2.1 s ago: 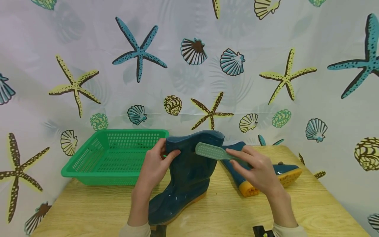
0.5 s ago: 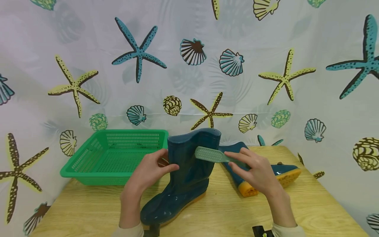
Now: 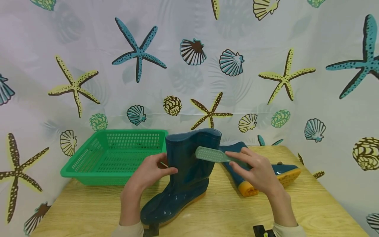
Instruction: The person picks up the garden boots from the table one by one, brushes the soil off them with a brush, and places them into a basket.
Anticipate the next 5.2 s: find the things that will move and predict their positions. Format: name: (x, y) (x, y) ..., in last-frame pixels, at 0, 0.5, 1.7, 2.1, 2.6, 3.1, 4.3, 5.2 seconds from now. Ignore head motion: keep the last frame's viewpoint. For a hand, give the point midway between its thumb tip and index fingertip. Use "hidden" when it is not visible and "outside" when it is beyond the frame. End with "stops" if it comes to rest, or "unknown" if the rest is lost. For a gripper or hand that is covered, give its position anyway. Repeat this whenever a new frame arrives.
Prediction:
blue rubber boot with yellow sole: (187, 178) (187, 178) (188, 178) (186, 177) (189, 174) (193, 164) (152, 141) (130, 133)
pale green scrub brush: (220, 156) (220, 155) (222, 159) (223, 154) (225, 154) (229, 148) stops
left hand: (179, 165) (175, 176) (176, 173) (174, 173) (172, 171) (180, 159) (136, 134) (118, 127)
right hand: (228, 158) (227, 157) (229, 160) (231, 157) (232, 156) (238, 151) stops

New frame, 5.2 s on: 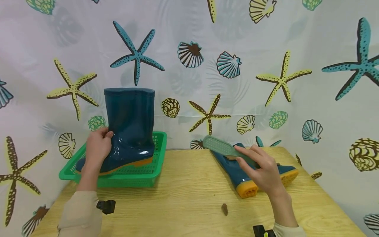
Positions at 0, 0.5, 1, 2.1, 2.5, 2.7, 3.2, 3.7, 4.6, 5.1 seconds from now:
blue rubber boot with yellow sole: (128, 136) (141, 147) (141, 157) stops
blue rubber boot with yellow sole: (243, 174) (243, 174) (243, 174) (243, 174) (243, 174) (243, 174) (247, 171) (246, 171) (245, 170) (240, 167)
pale green scrub brush: (228, 149) (228, 150) (229, 150) (232, 148) (234, 147) (236, 147) (237, 147) stops
left hand: (116, 129) (132, 135) (136, 149) (184, 147) (207, 157) (215, 160) (224, 166) (226, 165) (225, 166) (219, 159)
right hand: (236, 153) (236, 153) (237, 153) (240, 152) (243, 151) (244, 150) stops

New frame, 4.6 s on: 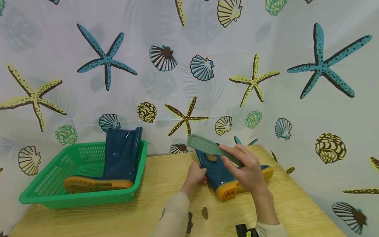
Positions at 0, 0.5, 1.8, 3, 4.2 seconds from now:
blue rubber boot with yellow sole: (221, 172) (216, 170) (178, 175) (171, 179) (169, 181)
pale green scrub brush: (213, 149) (213, 149) (208, 151) (199, 155) (194, 162)
left hand: (205, 169) (199, 162) (163, 165) (160, 157) (158, 159)
right hand: (221, 152) (220, 152) (214, 154) (206, 157) (201, 164)

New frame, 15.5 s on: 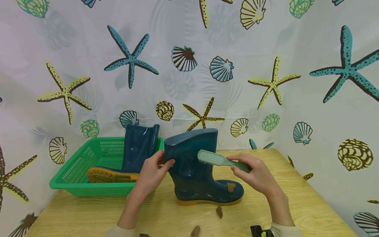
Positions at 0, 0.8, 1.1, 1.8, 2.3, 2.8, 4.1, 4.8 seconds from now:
blue rubber boot with yellow sole: (196, 172) (185, 170) (181, 169) stops
pale green scrub brush: (223, 161) (224, 162) (223, 164) (223, 167) (223, 172) (222, 174) (225, 174) (232, 176)
left hand: (176, 156) (161, 154) (157, 153) stops
right hand: (229, 161) (229, 162) (228, 163) (228, 166) (227, 170) (226, 171) (229, 171) (236, 173)

